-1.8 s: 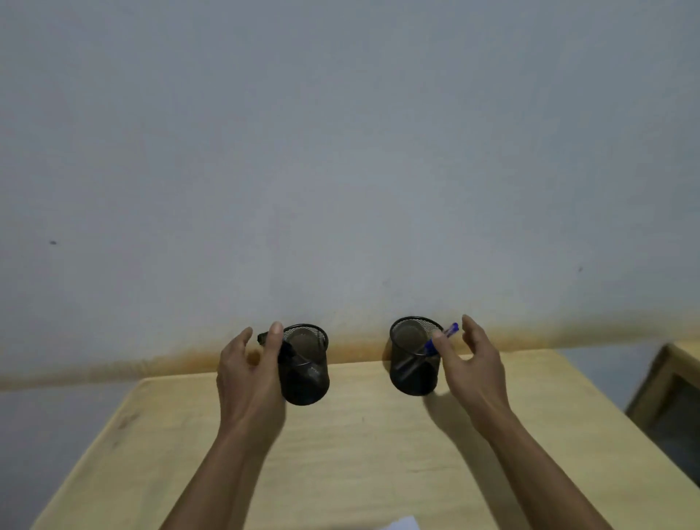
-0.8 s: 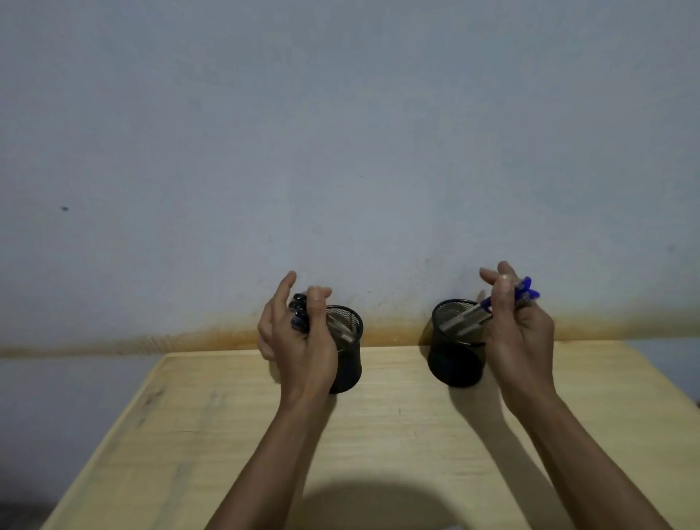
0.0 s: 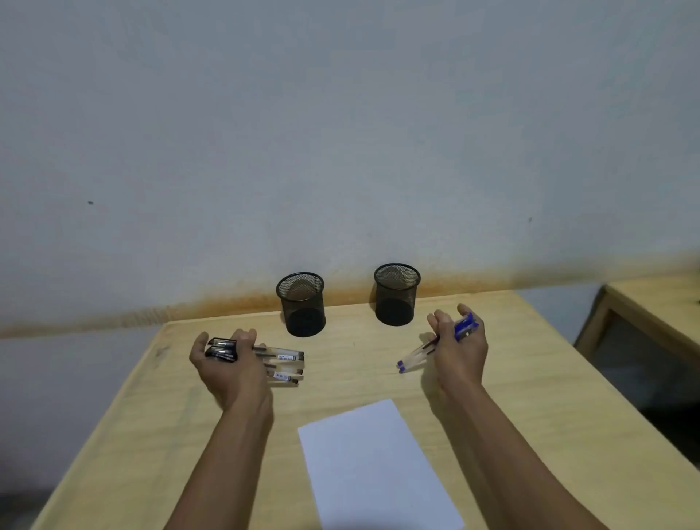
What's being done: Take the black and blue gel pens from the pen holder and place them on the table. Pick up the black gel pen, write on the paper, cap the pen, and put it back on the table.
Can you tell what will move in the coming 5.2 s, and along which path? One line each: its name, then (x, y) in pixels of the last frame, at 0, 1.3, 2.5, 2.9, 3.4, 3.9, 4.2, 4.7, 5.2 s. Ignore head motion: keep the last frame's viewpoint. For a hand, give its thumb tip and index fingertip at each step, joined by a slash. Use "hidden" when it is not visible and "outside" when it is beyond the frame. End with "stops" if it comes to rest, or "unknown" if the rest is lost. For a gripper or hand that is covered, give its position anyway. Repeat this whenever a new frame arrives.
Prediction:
bunch of black gel pens: (257, 358) (283, 379) (265, 384) stops
black gel pen: hidden hidden (273, 369) (274, 370) (290, 354) (385, 360) (416, 354) (443, 340) (395, 385)
clear pen cap with black clip: hidden hidden hidden hidden hidden hidden hidden (271, 397) (246, 413)
left hand: (245, 333)/(210, 332) (245, 349)/(234, 357) (256, 407)/(205, 387) (255, 406)/(204, 386) (248, 401)/(203, 377) (347, 382)/(352, 373) (373, 377)/(377, 372) (270, 402)/(271, 401) (264, 410)/(255, 394)
right hand: (442, 314)/(455, 305) (476, 336)/(484, 332) (293, 357)/(297, 346) (293, 372)/(299, 366) (306, 353)/(307, 354) (390, 351)/(387, 353) (403, 350)/(391, 357) (423, 342)/(416, 349) (380, 379)/(370, 389)

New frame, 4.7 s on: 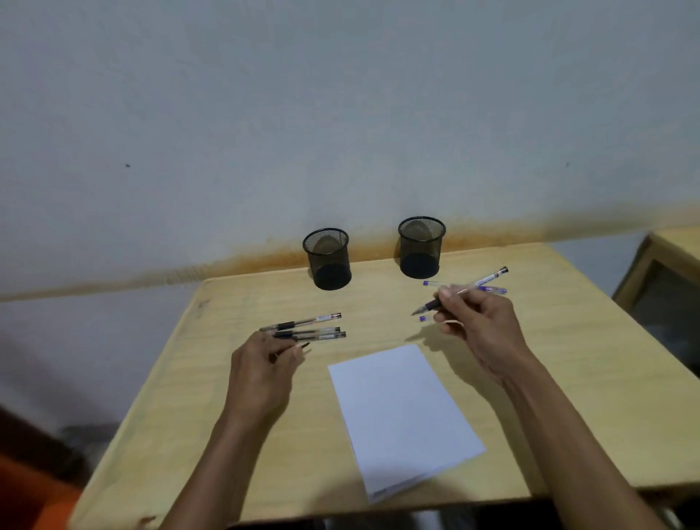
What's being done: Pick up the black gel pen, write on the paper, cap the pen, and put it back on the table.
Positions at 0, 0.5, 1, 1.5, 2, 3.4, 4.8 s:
black gel pen: (460, 291) (413, 332) (406, 351) (375, 355) (366, 359) (370, 362) (387, 347)
clear pen cap with black clip: (300, 346) (279, 360) stops
left hand: (298, 350)/(299, 348) (293, 357)/(285, 342) (356, 399)/(348, 368) (345, 398)/(327, 378) stops
right hand: (441, 294)/(434, 301) (399, 327)/(389, 337) (393, 351)/(387, 361) (343, 373)/(346, 367) (334, 376)/(341, 374) (338, 376)/(351, 378) (355, 361)/(362, 359)

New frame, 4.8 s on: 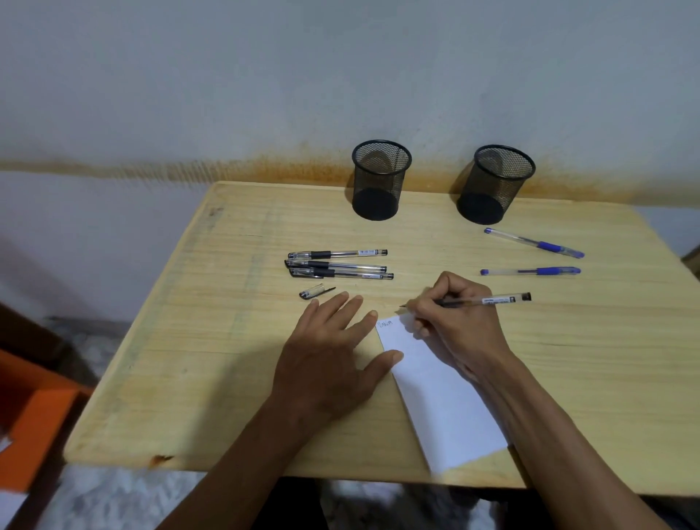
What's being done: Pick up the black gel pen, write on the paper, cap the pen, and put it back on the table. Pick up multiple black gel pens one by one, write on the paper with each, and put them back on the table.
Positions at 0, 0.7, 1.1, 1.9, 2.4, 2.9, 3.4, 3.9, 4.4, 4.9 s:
black gel pen: (466, 302) (524, 342) (606, 333) (593, 332) (527, 321) (497, 301) (440, 251) (429, 255) (432, 259) (435, 264)
black gel pen: (337, 254) (337, 254) (337, 254) (337, 254) (337, 254) (337, 254) (337, 254) (337, 254) (333, 254) (449, 262)
clear pen cap with black clip: (317, 291) (330, 292) (455, 306) (481, 330) hidden hidden hidden hidden hidden hidden
left hand: (392, 350)/(367, 319) (333, 293)/(334, 291) (442, 320)/(454, 302) (481, 335)/(500, 322) (455, 310)/(468, 306) (439, 317)/(416, 275) (434, 347)/(418, 299) (431, 350)/(411, 310) (432, 349)/(416, 302) (417, 313)/(380, 271)
right hand: (412, 309)/(427, 310) (459, 342)/(471, 332) (534, 327)/(538, 313) (552, 336)/(536, 328) (548, 332)/(559, 325) (501, 310)/(502, 315) (450, 245)/(448, 254) (435, 246)/(446, 246) (357, 242)/(359, 239) (479, 277)/(482, 283)

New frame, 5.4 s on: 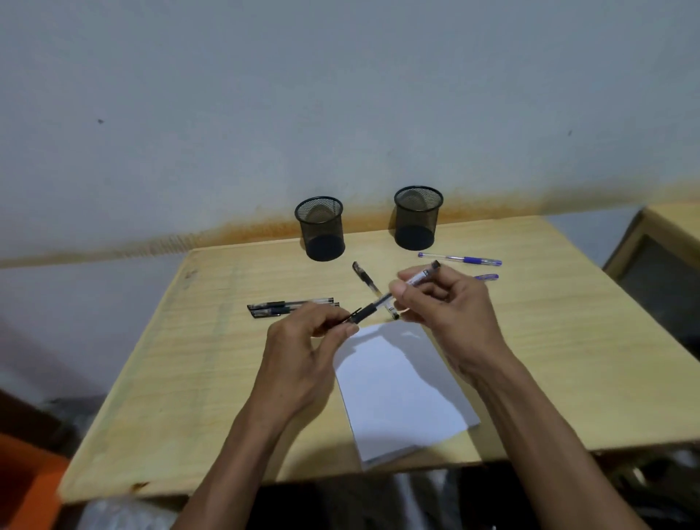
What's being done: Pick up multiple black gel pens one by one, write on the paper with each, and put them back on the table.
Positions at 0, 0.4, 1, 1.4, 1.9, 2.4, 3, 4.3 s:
black gel pen: (385, 299) (452, 237) (391, 316) (382, 329) (399, 330) (389, 357) (388, 353) (395, 352)
white paper: (401, 387) (401, 387) (401, 387) (401, 387) (404, 415) stops
left hand: (347, 327)/(349, 318) (286, 331)/(288, 337) (278, 330)/(272, 330) (338, 362)/(333, 345) (343, 390)/(335, 362) (343, 382)/(345, 338) stops
right hand: (393, 289)/(397, 279) (439, 235)/(435, 239) (382, 308)/(378, 318) (375, 324)/(371, 332) (370, 339)/(371, 340) (350, 365)/(362, 363) (348, 363)/(365, 362) (357, 361)/(369, 362)

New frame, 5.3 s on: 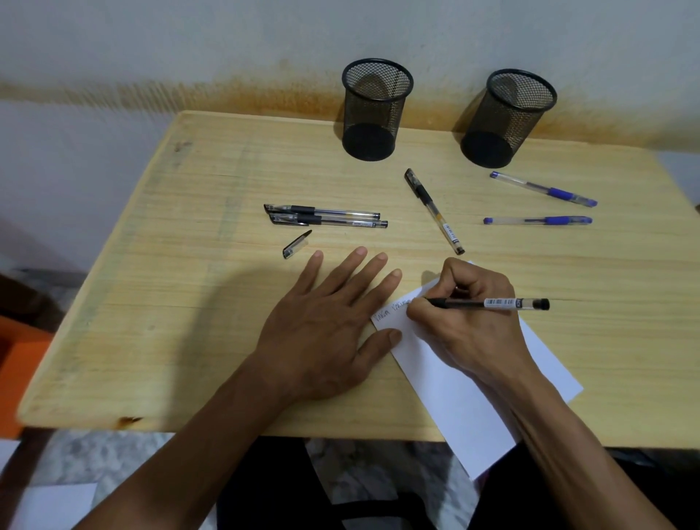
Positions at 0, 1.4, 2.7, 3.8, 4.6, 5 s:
black gel pen: (479, 304) (578, 291) (561, 296) (452, 204) hidden hidden
clear pen cap with black clip: (296, 244) (442, 254) (457, 290) hidden hidden hidden
left hand: (396, 327)/(396, 268) (409, 263)/(439, 261) (448, 284)/(455, 289) (400, 296)/(380, 262) (398, 293)/(378, 261) (397, 291)/(380, 259)
right hand: (418, 302)/(438, 309) (515, 293)/(536, 273) (518, 296)/(518, 295) (462, 205)/(466, 212) (364, 197)/(372, 187) (345, 211)/(356, 207)

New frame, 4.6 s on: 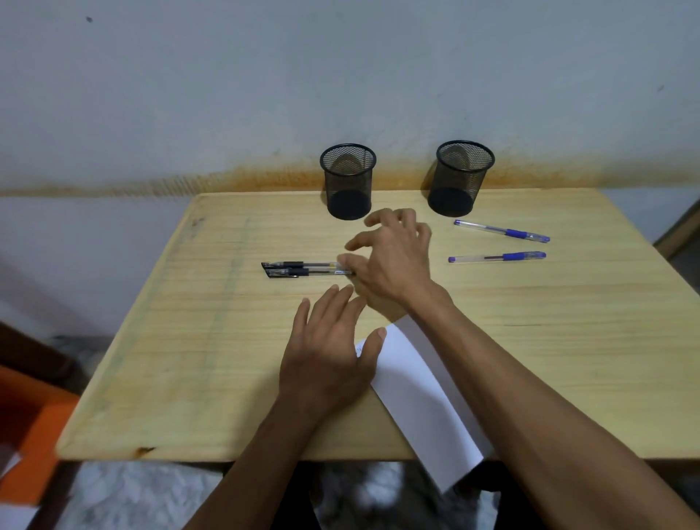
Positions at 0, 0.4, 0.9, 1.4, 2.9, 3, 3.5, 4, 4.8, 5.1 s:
black gel pen: (305, 264) (308, 264) (337, 230) (409, 265) (446, 316) (443, 310) (440, 319) (446, 318) stops
left hand: (374, 329)/(358, 303) (373, 328)/(358, 301) (379, 329)/(362, 298) (357, 292)/(361, 288) (376, 350)/(374, 338) stops
right hand: (340, 251)/(349, 242) (328, 263)/(338, 259) (358, 236)/(369, 239) (441, 256)/(450, 249) (397, 331)/(402, 328) (395, 330)/(403, 326) (390, 332)/(407, 331) (393, 332)/(410, 332) stops

